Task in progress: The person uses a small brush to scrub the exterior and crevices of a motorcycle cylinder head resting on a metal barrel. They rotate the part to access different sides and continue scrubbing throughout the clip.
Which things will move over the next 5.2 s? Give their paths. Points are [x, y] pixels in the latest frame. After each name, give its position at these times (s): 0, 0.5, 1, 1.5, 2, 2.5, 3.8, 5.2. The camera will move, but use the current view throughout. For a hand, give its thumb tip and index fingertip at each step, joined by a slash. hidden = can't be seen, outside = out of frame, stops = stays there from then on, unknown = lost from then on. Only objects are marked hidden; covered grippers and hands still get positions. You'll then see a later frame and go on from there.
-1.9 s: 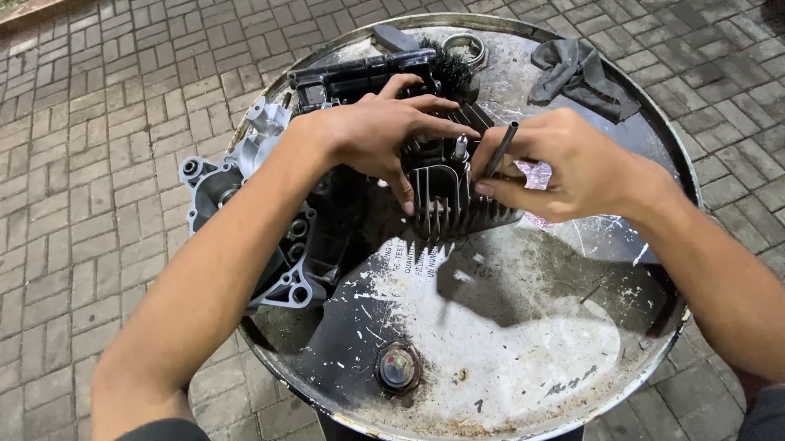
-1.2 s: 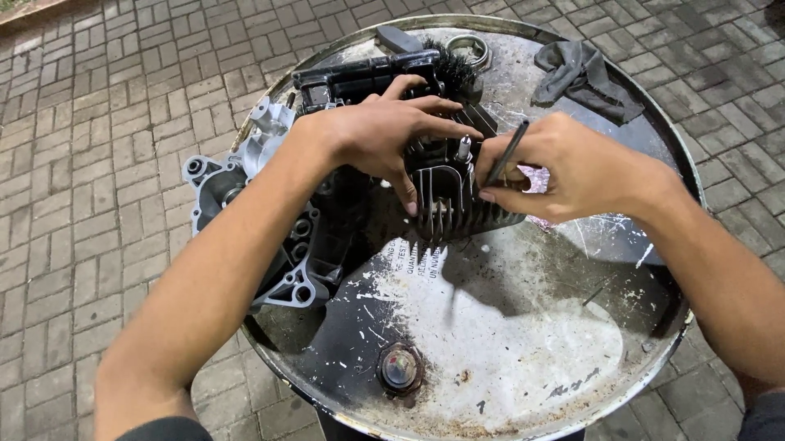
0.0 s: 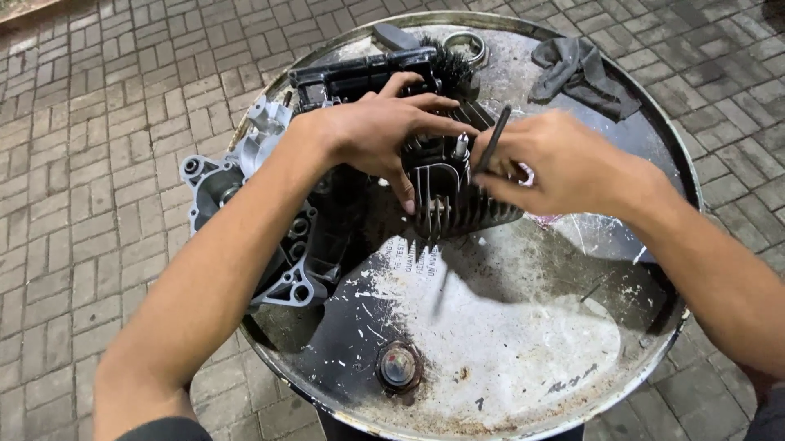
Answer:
small thin black brush: [492, 142] [497, 146] [499, 147] [500, 146] [497, 158] [498, 174] [520, 128] [491, 178]
right hand: [481, 183]/[480, 184] [477, 180]/[481, 174] [480, 183]/[475, 188] [480, 191]/[476, 198] [478, 206]/[474, 205] [479, 205]/[485, 213] [488, 166]/[495, 166] [494, 183]/[504, 183]

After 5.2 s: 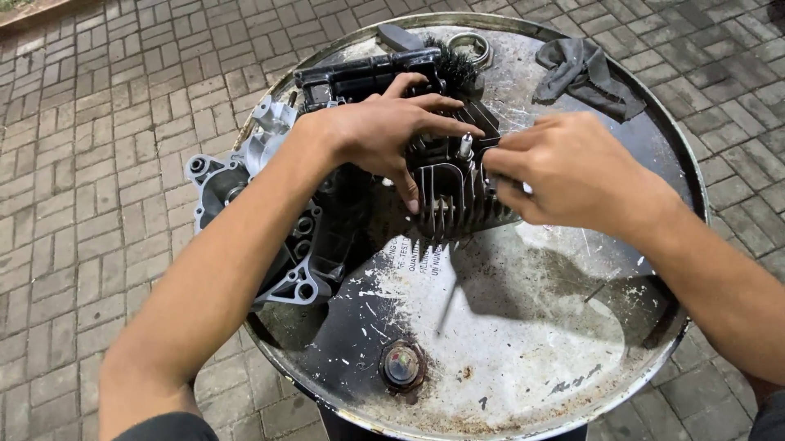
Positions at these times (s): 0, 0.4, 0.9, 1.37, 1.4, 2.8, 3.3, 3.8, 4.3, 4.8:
small thin black brush: [494, 175] [490, 180] [499, 169] [493, 163] [493, 157] [515, 154] [511, 156] [510, 157] [513, 162] [514, 162]
right hand: [498, 180]/[508, 180] [484, 199]/[495, 204] [487, 193]/[496, 195] [485, 196]/[496, 199] [483, 192]/[496, 195] [492, 187]/[502, 192] [490, 186]/[497, 185] [485, 195]/[492, 195] [489, 197]/[503, 206] [488, 202]/[502, 211]

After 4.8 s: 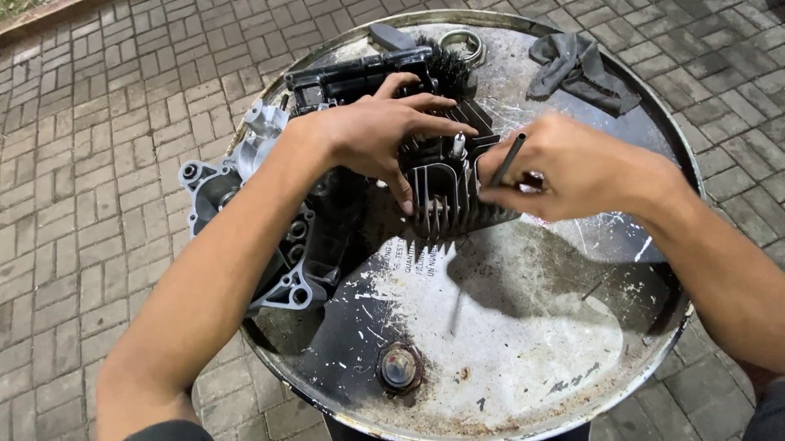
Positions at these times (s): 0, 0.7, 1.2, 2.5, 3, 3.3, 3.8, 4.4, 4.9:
small thin black brush: [507, 160] [504, 150] [506, 145] [504, 157] [500, 165] [500, 165] [497, 176] [500, 166] [499, 168]
right hand: [481, 201]/[496, 210] [480, 187]/[482, 178] [489, 191]/[493, 194] [495, 195]/[526, 206] [491, 208]/[493, 213] [494, 211]/[516, 214] [487, 213]/[496, 216] [487, 205]/[515, 205] [487, 205]/[516, 208]

